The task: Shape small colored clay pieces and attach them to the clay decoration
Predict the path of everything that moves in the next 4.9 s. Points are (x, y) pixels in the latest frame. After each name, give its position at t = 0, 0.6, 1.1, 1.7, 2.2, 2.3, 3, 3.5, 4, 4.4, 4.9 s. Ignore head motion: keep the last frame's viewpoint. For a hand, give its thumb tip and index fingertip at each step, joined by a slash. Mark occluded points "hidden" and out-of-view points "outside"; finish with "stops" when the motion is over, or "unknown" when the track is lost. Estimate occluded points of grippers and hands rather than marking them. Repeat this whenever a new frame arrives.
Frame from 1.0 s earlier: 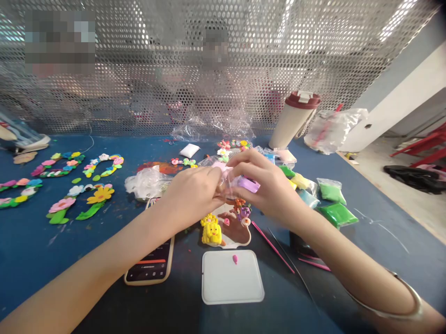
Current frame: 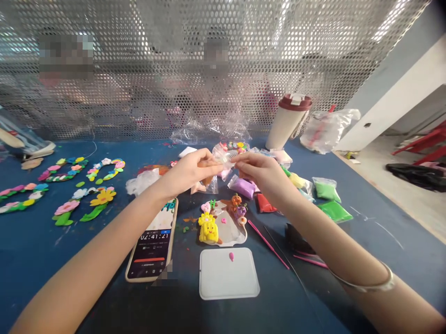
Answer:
bag of brown clay: (219, 171) (216, 183) (215, 188) (219, 189) (221, 193) (220, 191) (209, 176) (203, 169) (198, 163) (195, 158) (195, 158)
left hand: (226, 170)/(218, 170) (226, 169)/(225, 167) (226, 173)/(225, 173) (225, 166)/(223, 174) (228, 168)/(222, 177) (226, 167)/(222, 175) (208, 158)/(206, 165) unknown
right hand: (234, 166)/(230, 165) (230, 167)/(236, 175) (230, 172)/(232, 180) (231, 169)/(236, 181) (226, 170)/(231, 179) (226, 169)/(232, 178) (233, 165)/(228, 171) (230, 180)/(233, 177) (221, 189)/(224, 195) (221, 200)/(215, 203) (221, 198)/(217, 202)

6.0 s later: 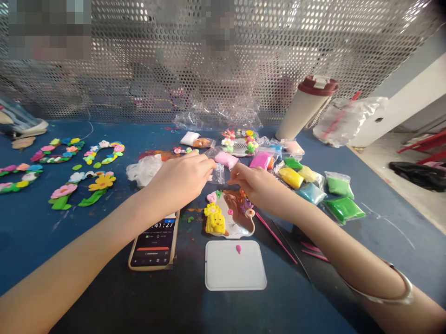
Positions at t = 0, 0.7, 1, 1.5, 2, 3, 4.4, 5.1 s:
right hand: (242, 183)/(229, 183) (243, 201)/(230, 201) (241, 192)/(231, 192) (238, 197)/(229, 193) (237, 197)/(229, 194) (236, 196)/(229, 203) (232, 208)/(231, 205) (226, 191)/(228, 194)

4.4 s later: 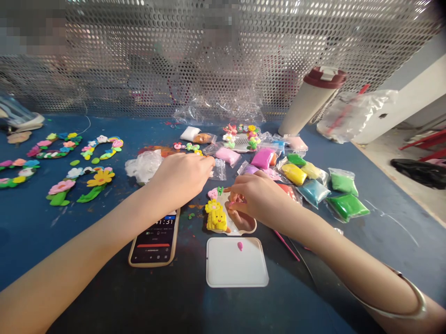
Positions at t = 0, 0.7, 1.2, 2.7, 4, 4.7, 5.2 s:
left hand: (207, 168)/(206, 171) (207, 168)/(206, 171) (206, 167)/(205, 170) (206, 170)/(206, 173) (203, 171)/(205, 173) (198, 159)/(199, 163) (238, 310)/(225, 319)
right hand: (233, 205)/(232, 202) (227, 187)/(229, 190) (233, 185)/(228, 183) (239, 178)/(235, 184) (236, 178)/(233, 185) (287, 170)/(287, 166) (262, 246)/(254, 251)

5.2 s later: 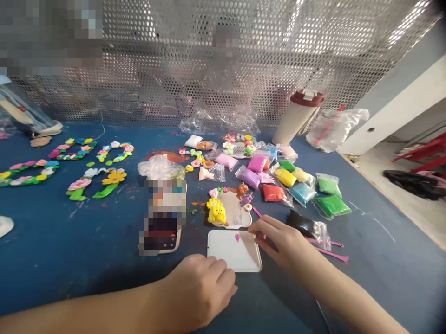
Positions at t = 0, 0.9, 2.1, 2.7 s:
left hand: (235, 285)/(225, 293) (233, 282)/(223, 289) (235, 280)/(222, 291) (180, 209)/(186, 200)
right hand: (256, 235)/(250, 239) (252, 271)/(229, 255) (310, 198)/(305, 200) (312, 195)/(306, 200)

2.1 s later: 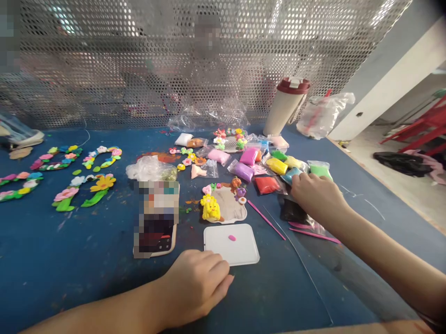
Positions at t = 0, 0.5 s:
left hand: (231, 274)/(220, 286) (170, 210)/(177, 200)

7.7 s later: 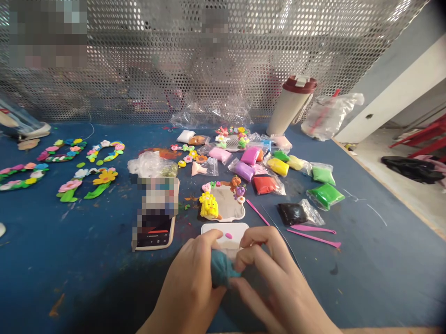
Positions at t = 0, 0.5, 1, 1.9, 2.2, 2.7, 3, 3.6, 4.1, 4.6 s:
bag of teal clay: (222, 267) (223, 273) (223, 278) (225, 261) (231, 256) (225, 256) (228, 258) (235, 277) (237, 294) (301, 231)
small lump of teal clay: hidden hidden hidden (260, 250) (263, 256) (251, 260) hidden hidden hidden hidden
left hand: (207, 267)/(225, 237) (210, 274)/(231, 256) (215, 274)/(225, 244) (221, 262)/(227, 230) (225, 270)/(229, 227) (217, 277)/(229, 219) (229, 268)/(223, 219) (224, 251)/(239, 259) (230, 267)/(236, 283) (224, 269)/(241, 249)
right hand: (244, 271)/(238, 275) (224, 278)/(221, 278) (298, 250)/(282, 253) (236, 264)/(236, 245) (243, 263)/(242, 250) (232, 279)/(212, 272) (235, 260)/(248, 260) (243, 260)/(248, 277) (242, 274)/(245, 293) (320, 215)/(331, 233)

